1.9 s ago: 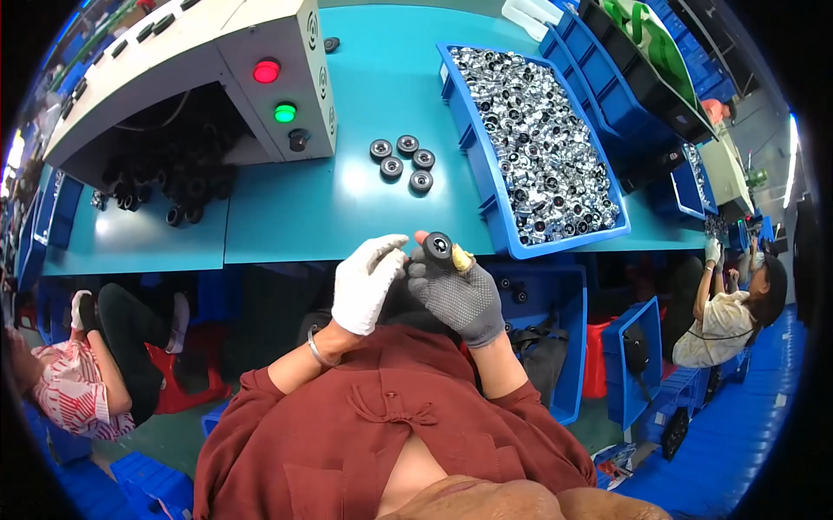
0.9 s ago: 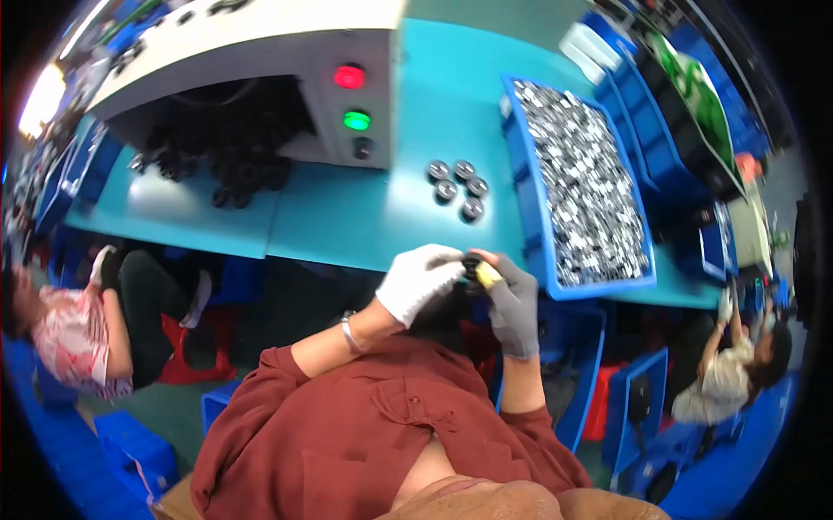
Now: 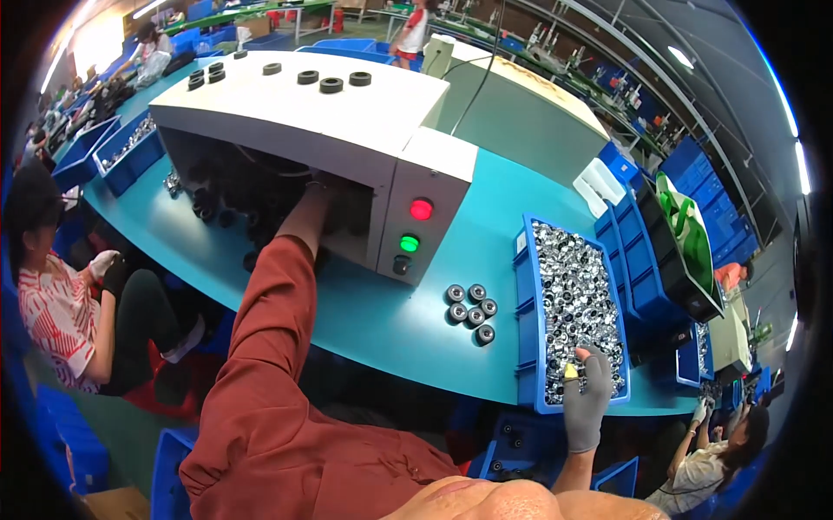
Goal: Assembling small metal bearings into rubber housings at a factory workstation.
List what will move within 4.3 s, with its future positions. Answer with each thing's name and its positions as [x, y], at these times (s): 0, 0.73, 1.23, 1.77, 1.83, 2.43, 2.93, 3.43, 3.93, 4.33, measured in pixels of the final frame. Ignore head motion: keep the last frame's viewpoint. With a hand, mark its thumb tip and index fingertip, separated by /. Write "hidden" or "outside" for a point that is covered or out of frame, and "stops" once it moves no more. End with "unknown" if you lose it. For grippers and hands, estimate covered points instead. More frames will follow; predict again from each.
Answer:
black rubber ring housing: hidden hidden hidden [397, 333] [405, 334] [444, 359] [456, 366] [442, 364] [433, 360] [429, 359]
chrome metal bearing: hidden hidden [572, 309] [527, 329] [520, 332] [445, 359] [454, 341] [454, 341] [454, 341] [461, 346]
left hand: [360, 144]/[352, 134] [336, 175]/[335, 161] [344, 193]/[342, 181] [390, 336]/[399, 303] [399, 337]/[405, 304] [442, 361]/[448, 323] [437, 370]/[445, 351] [440, 368]/[451, 364] [419, 352]/[443, 350] [417, 355]/[439, 349]
right hand: [575, 372]/[579, 354] [591, 341]/[593, 336] [573, 313]/[580, 309] [515, 353]/[516, 342] [491, 353]/[489, 343] [445, 379]/[455, 345] [454, 383]/[469, 351] [451, 385]/[456, 348] [468, 358]/[468, 333] [462, 359]/[462, 338]

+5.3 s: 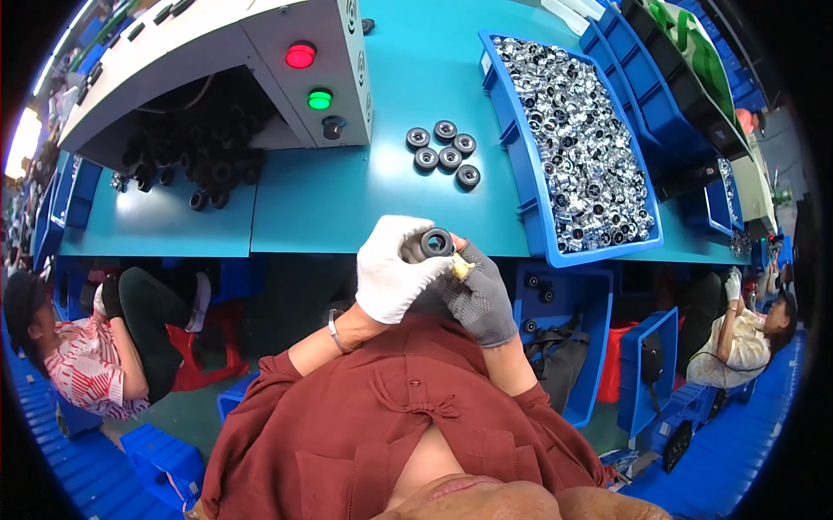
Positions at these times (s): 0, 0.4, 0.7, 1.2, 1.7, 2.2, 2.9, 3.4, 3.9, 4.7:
black rubber ring housing: [436, 243] [442, 252] [439, 254] [437, 260] [428, 249] [423, 228] [434, 240] stops
chrome metal bearing: [437, 244] [443, 253] [439, 256] [436, 262] [452, 257] [467, 252] [474, 243] [446, 247] stops
left hand: [446, 262]/[430, 232] [456, 272]/[434, 242] [451, 274]/[429, 241] [451, 282]/[435, 247] [443, 266]/[425, 235] [403, 225]/[428, 212] [422, 244]/[434, 221] [431, 246]/[444, 229] [432, 249]/[436, 231] [441, 249]/[442, 230]
right hand: [456, 260]/[438, 236] [454, 270]/[435, 245] [448, 276]/[431, 251] [453, 273]/[433, 253] [451, 270]/[432, 250] [488, 265]/[463, 234] [485, 256]/[471, 229] [455, 259]/[451, 229] [457, 264]/[457, 242] [450, 257]/[452, 235]

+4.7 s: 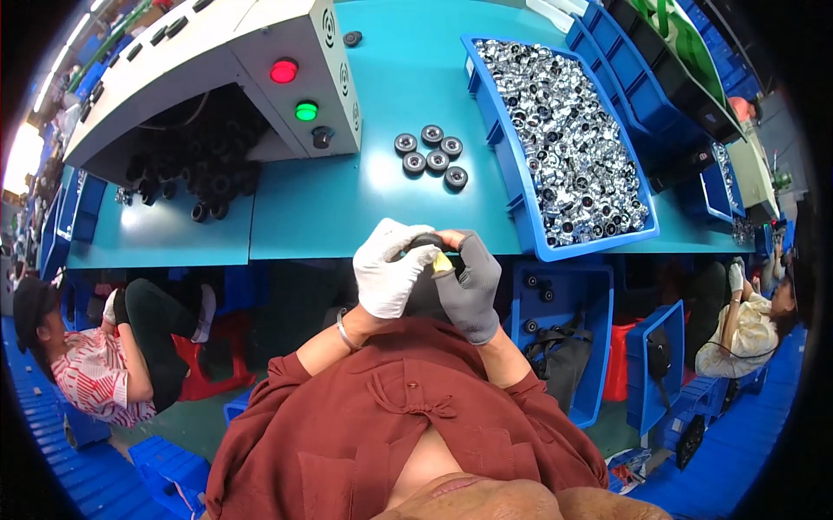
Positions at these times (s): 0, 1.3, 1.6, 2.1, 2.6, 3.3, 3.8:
left hand: [431, 250]/[431, 232] [430, 249]/[422, 224] [431, 252]/[429, 240] [430, 258]/[428, 238] [431, 251]/[429, 239] [434, 259]/[432, 242] [423, 251]/[431, 249]
right hand: [440, 258]/[441, 236] [451, 254]/[441, 230] [449, 255]/[436, 236] [449, 246]/[440, 232] [447, 251]/[433, 233] [452, 248]/[444, 228] [459, 254]/[455, 224]

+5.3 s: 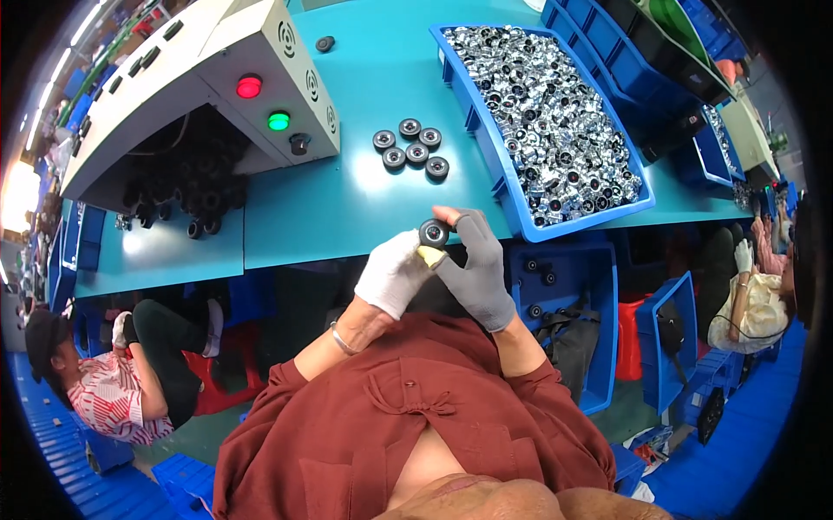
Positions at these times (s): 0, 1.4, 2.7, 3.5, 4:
black rubber ring housing: [433, 233] [432, 226] [431, 214] [419, 169] [410, 140]
chrome metal bearing: [433, 233] hidden [432, 215] [419, 168] [409, 138]
left hand: [411, 233]/[420, 235] [428, 243]/[419, 225] [424, 213]/[431, 223] [412, 165]/[413, 161] [283, 156]/[274, 143]
right hand: [438, 252]/[440, 205] [431, 245]/[435, 201] [451, 211]/[436, 200] [584, 174]/[581, 157] [572, 133]/[571, 125]

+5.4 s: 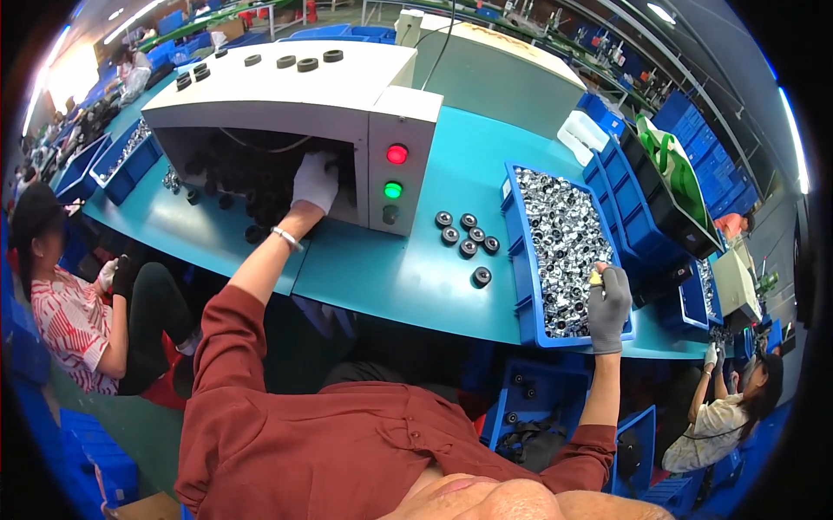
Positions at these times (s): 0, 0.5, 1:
black rubber ring housing: hidden [409, 291] [438, 317]
chrome metal bearing: hidden [474, 321] [457, 319]
left hand: [331, 165]/[334, 149] [400, 295]/[403, 278] [429, 320]/[434, 304]
right hand: [601, 279]/[601, 269] [478, 329]/[470, 310] [460, 331]/[456, 308]

